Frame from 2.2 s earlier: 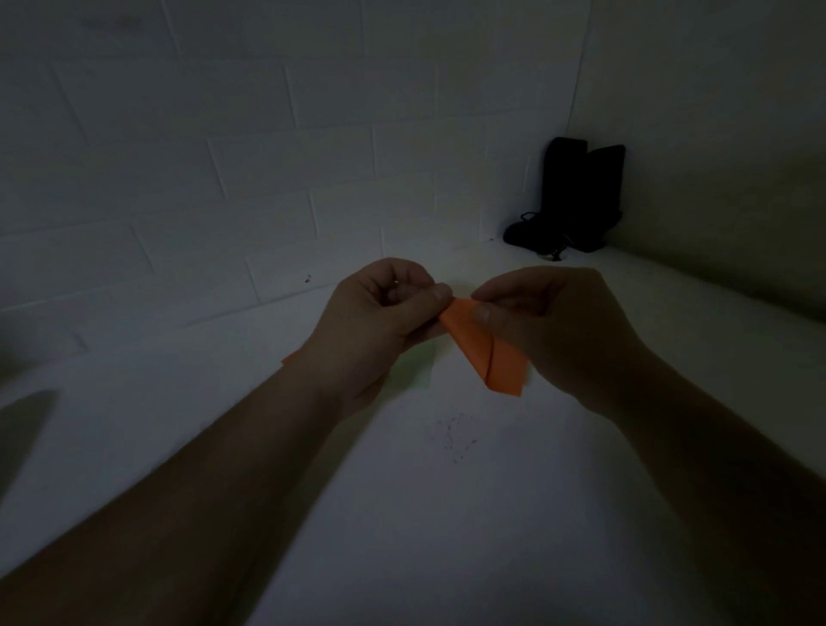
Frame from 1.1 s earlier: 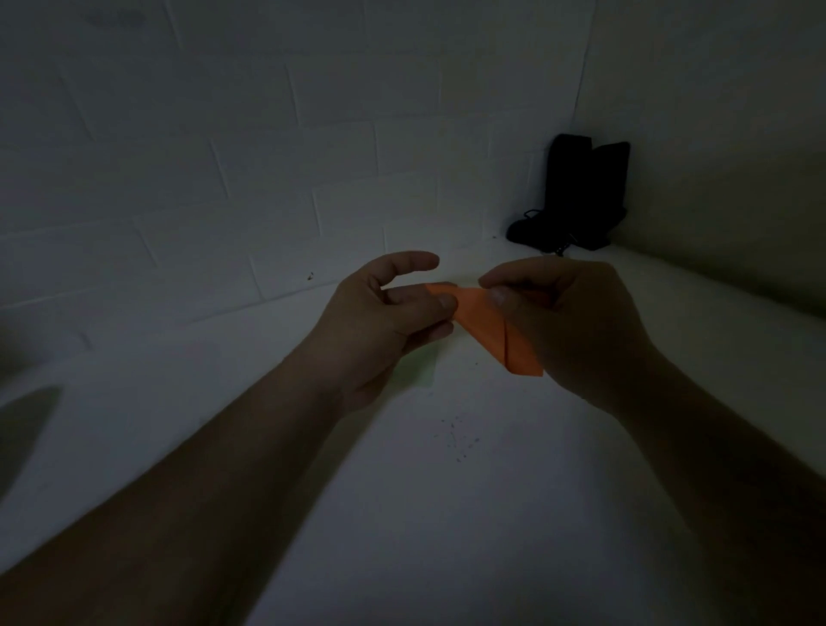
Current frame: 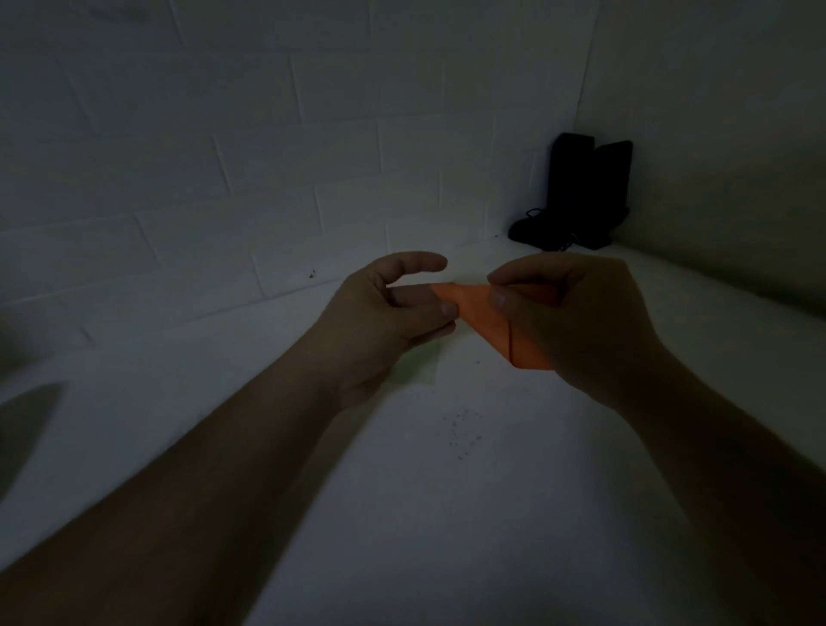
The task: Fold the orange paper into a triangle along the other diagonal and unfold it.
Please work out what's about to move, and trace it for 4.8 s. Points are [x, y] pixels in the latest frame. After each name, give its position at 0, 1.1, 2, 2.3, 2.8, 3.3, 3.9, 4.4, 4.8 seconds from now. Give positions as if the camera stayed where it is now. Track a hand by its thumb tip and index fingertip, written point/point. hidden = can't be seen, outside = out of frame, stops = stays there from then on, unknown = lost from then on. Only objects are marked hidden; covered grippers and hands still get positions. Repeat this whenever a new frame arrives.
orange square paper: [497, 320] [503, 319] [503, 315] [502, 312] [497, 308] [501, 311] [494, 351] [494, 336] [506, 329]
left hand: [450, 311]/[446, 269] [444, 298]/[450, 285] [447, 302]/[438, 264] [449, 301]/[435, 263] [442, 284]/[436, 260] [442, 282]/[426, 238] [469, 322]/[430, 241] [474, 307]/[439, 256] [480, 326]/[448, 270]
right hand: [490, 293]/[491, 274] [499, 286]/[488, 281] [503, 286]/[495, 270] [505, 285]/[502, 250] [503, 283]/[509, 232] [503, 278]/[510, 230] [485, 320]/[475, 289] [490, 297]/[498, 254] [502, 285]/[515, 244]

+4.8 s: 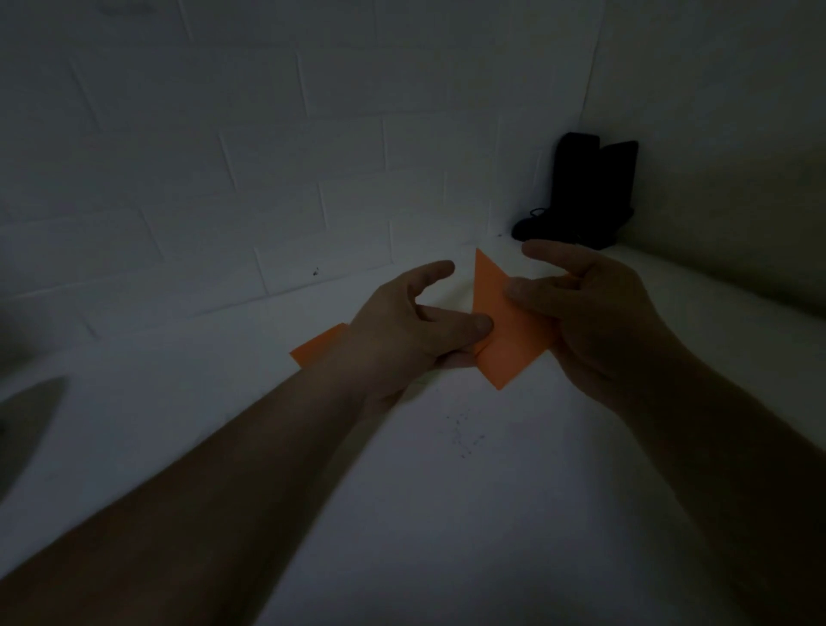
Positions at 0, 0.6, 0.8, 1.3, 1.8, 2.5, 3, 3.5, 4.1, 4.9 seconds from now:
orange square paper: [511, 328] [516, 317] [514, 316] [512, 312] [504, 340] [512, 339] [478, 304] [466, 323] [479, 270] [476, 264]
left hand: [485, 324]/[453, 269] [484, 335]/[488, 318] [481, 336]/[485, 316] [468, 329]/[475, 320] [466, 325]/[474, 319] [461, 328]/[491, 326] [452, 298]/[472, 295] [462, 313]/[469, 283] [463, 296]/[461, 281] [444, 270]/[447, 270]
right hand: [507, 284]/[520, 243] [517, 273]/[533, 234] [517, 274]/[534, 235] [518, 278]/[531, 240] [499, 291]/[522, 240] [520, 281]/[529, 242] [485, 322]/[482, 292] [492, 325]/[489, 310] [500, 290]/[503, 275] [511, 272]/[510, 276]

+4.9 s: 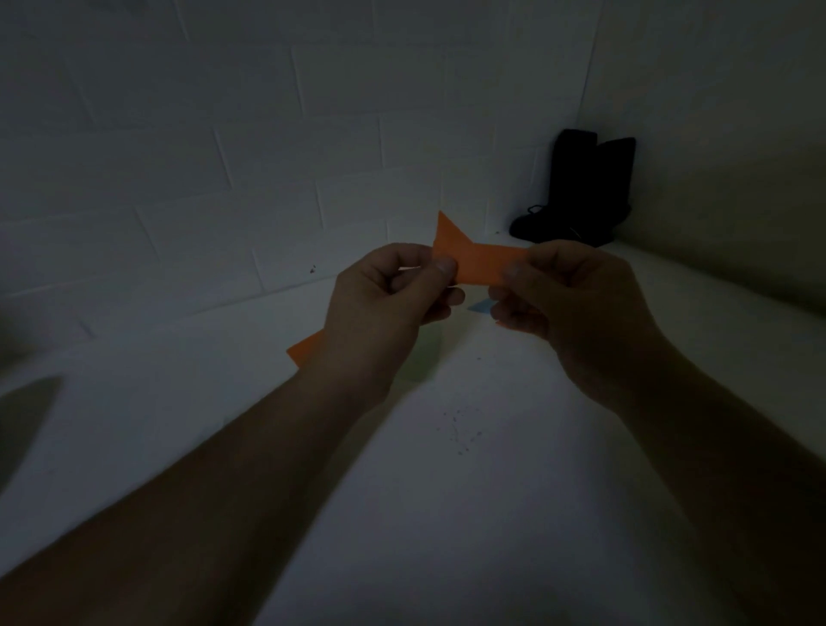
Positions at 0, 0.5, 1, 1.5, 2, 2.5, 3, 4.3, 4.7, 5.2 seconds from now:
orange square paper: [472, 261] [471, 263] [471, 262] [473, 262] [470, 268] [479, 272] [471, 270] [467, 278] [476, 277] [462, 263]
left hand: [441, 266]/[444, 267] [443, 276]/[440, 277] [440, 269]/[434, 271] [448, 272]/[436, 263] [448, 272]/[428, 257] [418, 258]/[439, 266] [455, 291]/[455, 273] [470, 302]/[442, 258] [465, 299]/[431, 255] [440, 290]/[405, 246]
right hand: [508, 268]/[507, 272] [502, 273]/[511, 271] [507, 260]/[513, 239] [502, 276]/[505, 263] [498, 277]/[521, 241] [495, 285]/[512, 249] [496, 281]/[517, 238] [479, 310]/[516, 225] [488, 314]/[527, 222] [503, 306]/[536, 225]

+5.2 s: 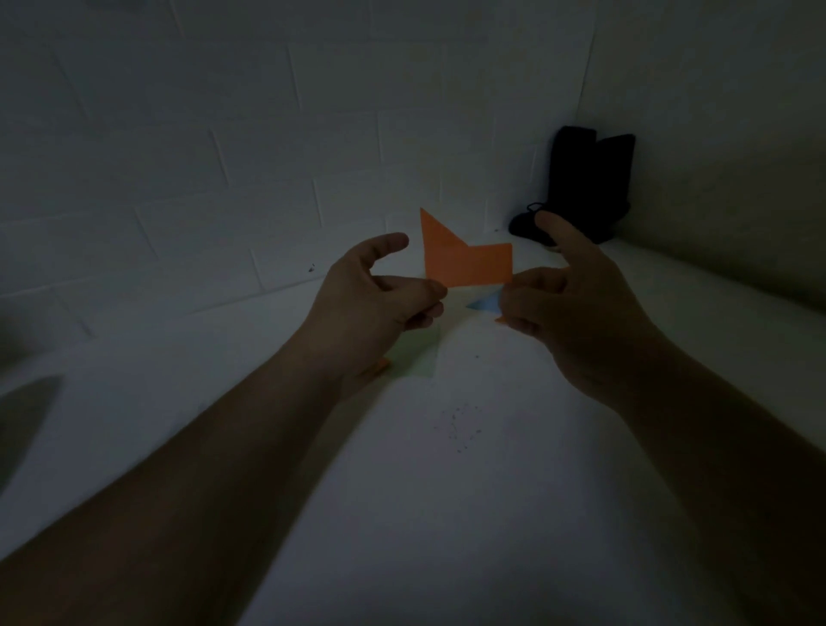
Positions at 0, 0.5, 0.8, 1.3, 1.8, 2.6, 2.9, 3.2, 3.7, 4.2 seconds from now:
orange square paper: [461, 261] [486, 269] [485, 271] [476, 273] [469, 281] [488, 278] [481, 282] [445, 279] [467, 297] [468, 293]
left hand: [439, 288]/[404, 244] [469, 300]/[430, 250] [470, 304]/[431, 248] [460, 304]/[425, 260] [452, 311]/[417, 261] [458, 302]/[462, 287] [467, 301]/[469, 277] [446, 300]/[457, 293] [447, 286]/[439, 277] [431, 289]/[419, 274]
right hand: [502, 304]/[534, 223] [480, 289]/[526, 220] [480, 288]/[523, 222] [491, 287]/[531, 229] [499, 293]/[541, 227] [509, 281]/[494, 268] [496, 291]/[477, 280] [488, 297]/[480, 292] [478, 276]/[513, 270] [507, 298]/[477, 302]

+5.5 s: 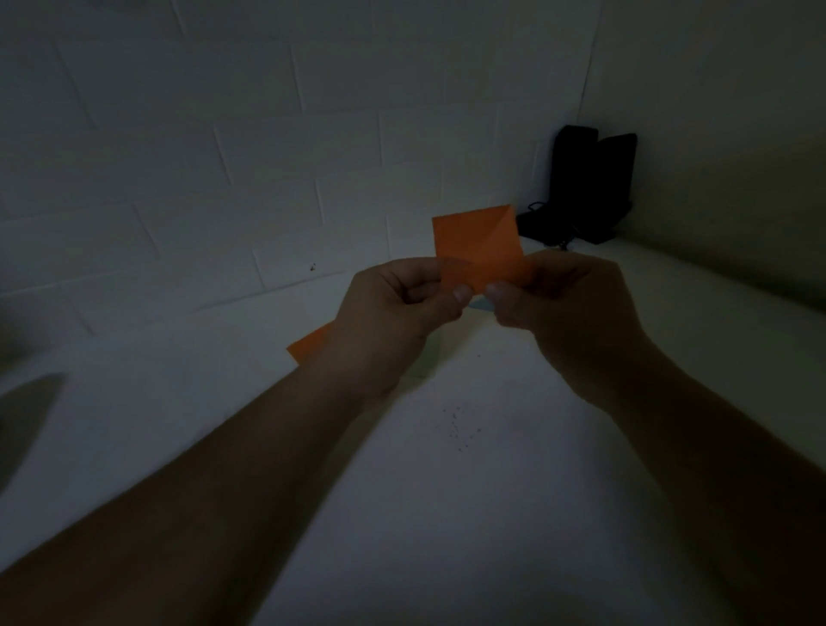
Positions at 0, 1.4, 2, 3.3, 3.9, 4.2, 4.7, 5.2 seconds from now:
orange square paper: [479, 249] [483, 259] [481, 265] [472, 262] [455, 265] [478, 249] [476, 318] [462, 339]
left hand: [463, 295]/[470, 275] [469, 305]/[468, 308] [465, 328]/[475, 299] [460, 305]/[454, 276] [471, 309]/[451, 264] [452, 299]/[438, 263] [437, 300]/[454, 296] [467, 311]/[457, 266]
right hand: [487, 288]/[496, 280] [478, 306]/[486, 255] [480, 313]/[499, 242] [503, 301]/[527, 229] [482, 304]/[508, 235] [504, 297]/[528, 226] [515, 251]/[485, 268] [490, 343]/[467, 303]

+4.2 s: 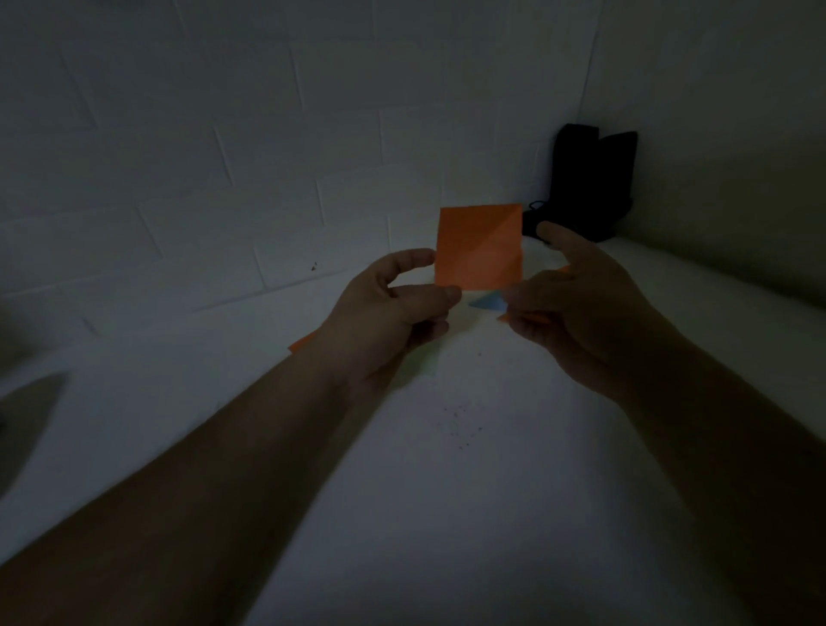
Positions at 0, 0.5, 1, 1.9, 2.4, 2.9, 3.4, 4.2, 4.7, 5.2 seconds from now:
orange square paper: [479, 248] [476, 317] [463, 337] [449, 301] [471, 311] [471, 302] [475, 305] [468, 278] [469, 287] [465, 303]
left hand: [453, 298]/[439, 262] [438, 299]/[455, 295] [467, 310]/[458, 265] [445, 304]/[453, 270] [451, 291]/[468, 280] [452, 288]/[458, 266] [458, 289]/[463, 267] [481, 300]/[479, 297] [464, 280]/[452, 239] [459, 277]/[465, 268]
right hand: [505, 296]/[528, 225] [516, 249]/[485, 267] [491, 341]/[467, 302] [476, 311]/[480, 302] [495, 302]/[503, 303] [494, 286]/[500, 270] [500, 279]/[501, 266] [507, 263]/[506, 264] [498, 277]/[502, 283] [495, 277]/[496, 265]

